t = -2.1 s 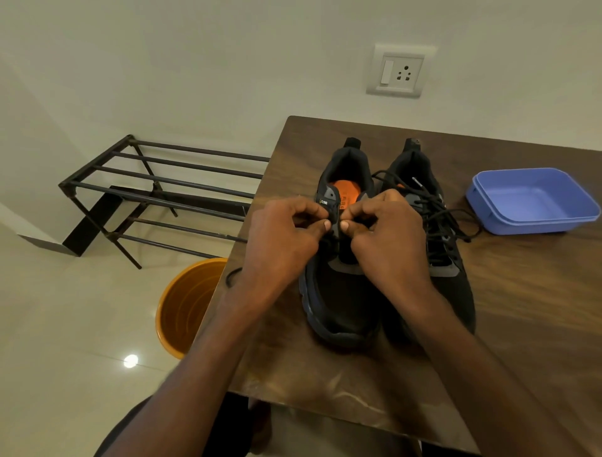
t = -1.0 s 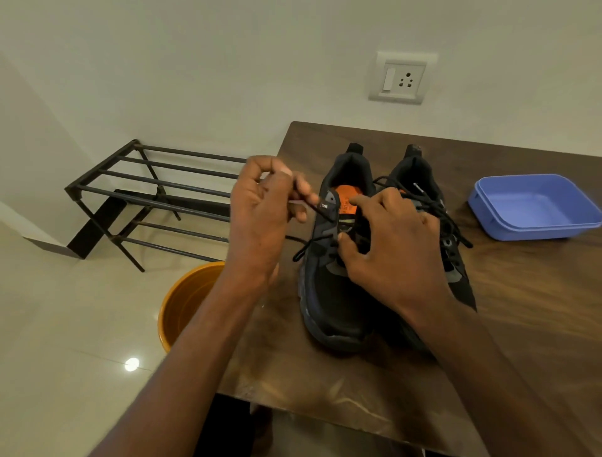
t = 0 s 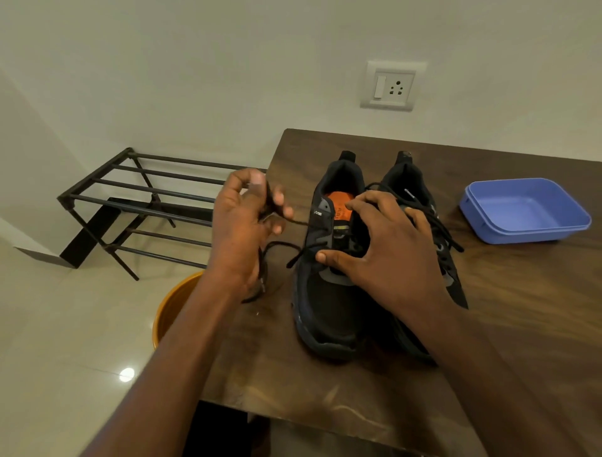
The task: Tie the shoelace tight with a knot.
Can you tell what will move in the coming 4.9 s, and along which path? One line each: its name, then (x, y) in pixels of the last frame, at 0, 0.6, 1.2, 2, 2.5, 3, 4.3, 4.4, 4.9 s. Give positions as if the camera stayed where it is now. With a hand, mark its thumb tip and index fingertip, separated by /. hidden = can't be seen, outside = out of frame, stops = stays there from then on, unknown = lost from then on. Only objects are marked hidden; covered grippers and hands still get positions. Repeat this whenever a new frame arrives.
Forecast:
black sneaker with orange insole: (331, 268) (331, 268) (334, 268) (337, 266) (337, 266) (337, 266) (344, 269) (342, 270) (337, 271)
black shoelace: (303, 236) (316, 240) (318, 242) (350, 230) (346, 231) (345, 232) (350, 239) (353, 240) (347, 239)
left hand: (262, 176)/(271, 182) (312, 220)/(314, 221) (302, 226)/(313, 225) (318, 225)/(316, 238) (300, 227)/(302, 235) (323, 233)/(325, 236) (335, 224)/(344, 222) (332, 230)/(344, 226) (331, 232)/(339, 228)
right hand: (318, 249)/(348, 196) (318, 251)/(338, 206) (329, 240)/(336, 221) (454, 169)/(453, 170) (419, 191)/(418, 199) (397, 206)/(392, 205) (364, 216)/(373, 211) (361, 216)/(372, 211) (355, 216)/(366, 210)

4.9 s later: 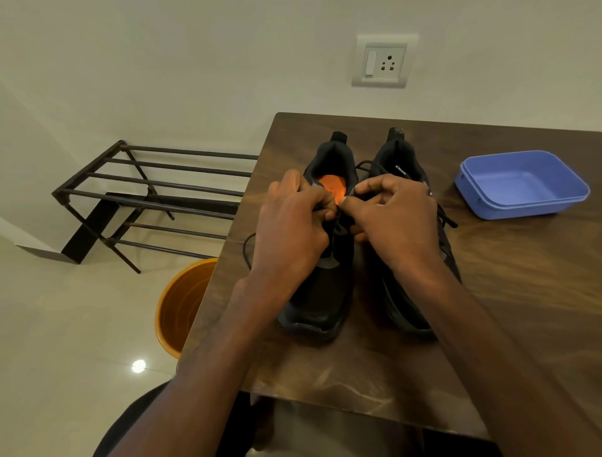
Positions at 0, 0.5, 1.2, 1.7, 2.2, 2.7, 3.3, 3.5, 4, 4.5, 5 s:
black shoelace: (337, 219) (332, 222) (335, 222) (334, 225) (331, 227) (327, 228) (330, 224) (326, 228) (328, 228) (332, 212) (328, 215)
left hand: (320, 213)/(329, 208) (325, 207)/(323, 199) (291, 212)/(298, 209) (304, 213)/(307, 216) (301, 210)/(304, 215) (300, 209)/(302, 214) (300, 210)/(302, 214) (300, 211)/(301, 215) (310, 203)/(306, 204) (306, 150)/(353, 167) (307, 176)/(310, 164)
right hand: (343, 195)/(355, 188) (342, 224)/(343, 206) (410, 168)/(409, 166) (370, 208)/(367, 207) (358, 210)/(360, 209) (359, 210)/(362, 209) (428, 191)/(425, 183) (355, 211)/(362, 190) (350, 214)/(346, 203) (358, 157)/(350, 142) (387, 175)/(388, 164)

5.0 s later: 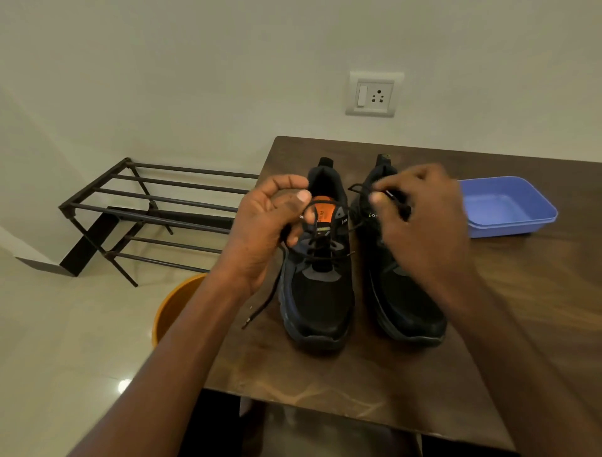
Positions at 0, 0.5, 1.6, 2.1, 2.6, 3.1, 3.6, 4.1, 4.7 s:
black shoelace: (323, 231) (322, 220) (319, 224) (315, 229) (315, 231) (297, 228) (296, 228) (294, 230) (291, 227)
left hand: (304, 197)/(307, 186) (303, 198)/(303, 192) (316, 220)/(303, 218) (311, 218)/(305, 218) (310, 220)/(307, 219) (286, 191)/(291, 192) (272, 181)/(282, 188) (282, 197)/(289, 199) (267, 191)/(276, 191)
right hand: (374, 197)/(375, 187) (353, 209)/(365, 168) (324, 212)/(321, 203) (319, 219)/(319, 215) (316, 219)/(317, 214) (306, 241)/(323, 199) (306, 242)/(332, 199) stops

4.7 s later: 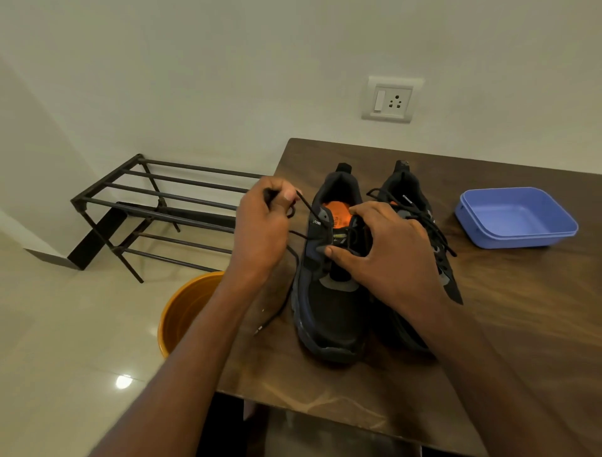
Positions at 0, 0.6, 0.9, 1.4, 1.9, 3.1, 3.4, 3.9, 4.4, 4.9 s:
black shoelace: (309, 231) (314, 237) (312, 236) (303, 252) (340, 235) (344, 231) (344, 233) (339, 240) (345, 241) (347, 244)
left hand: (286, 193)/(295, 194) (310, 212)/(310, 215) (308, 211)/(305, 215) (304, 217)/(304, 220) (331, 228)/(341, 196) (336, 217)/(336, 223) (336, 215)/(340, 215) (335, 218)/(337, 217) (336, 227)/(342, 231) (342, 227)/(351, 218)
right hand: (324, 245)/(351, 203) (324, 245)/(351, 205) (321, 245)/(330, 212) (320, 246)/(326, 234) (390, 215)/(377, 215) (382, 203)/(383, 198) (364, 208)/(354, 200) (363, 230)/(347, 214) (366, 225)/(356, 216) (366, 226)/(356, 216)

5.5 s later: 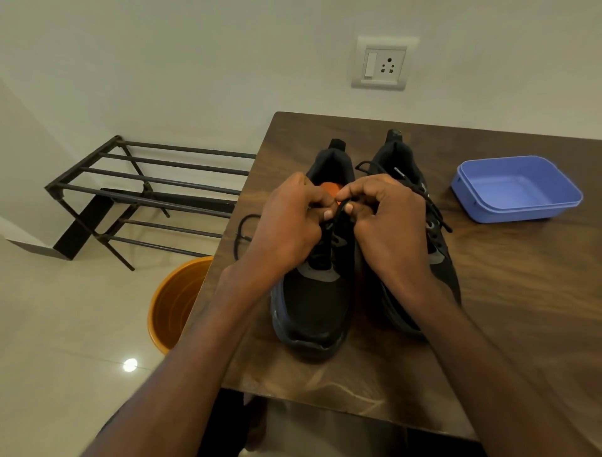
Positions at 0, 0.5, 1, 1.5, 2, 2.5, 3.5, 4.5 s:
black shoelace: (330, 221) (334, 223) (323, 230) (331, 220) (333, 219) (333, 222) (328, 234) (338, 209)
left hand: (323, 210)/(335, 211) (325, 212)/(334, 212) (298, 197)/(309, 186) (303, 209)/(308, 211) (305, 209)/(308, 210) (304, 209)/(306, 210) (305, 211)/(309, 209) (320, 177)/(340, 167)
right hand: (353, 205)/(339, 194) (355, 206)/(340, 194) (344, 213)/(343, 212) (428, 166)/(425, 164) (429, 172)/(430, 161) (410, 174)/(409, 173) (359, 206)/(359, 188) (403, 161)/(405, 154)

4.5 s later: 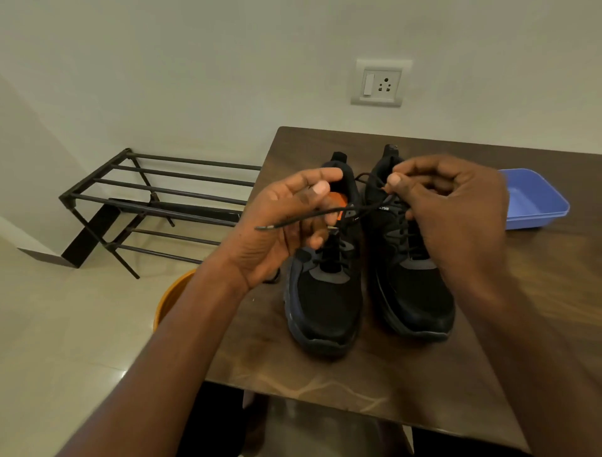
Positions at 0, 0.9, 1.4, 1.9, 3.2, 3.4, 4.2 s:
black shoelace: (339, 217) (339, 212) (334, 214) (334, 216) (322, 224) (319, 225) (311, 213)
left hand: (322, 188)/(340, 179) (320, 187)/(325, 202) (326, 195)/(328, 202) (314, 196)/(329, 184) (303, 205)/(312, 191) (304, 207)/(306, 191) (316, 207)/(310, 198)
right hand: (397, 173)/(399, 167) (392, 188)/(406, 172) (349, 203)/(347, 178) (363, 182)/(356, 175) (328, 207)/(320, 199) (328, 207)/(317, 196) (315, 224)/(336, 181)

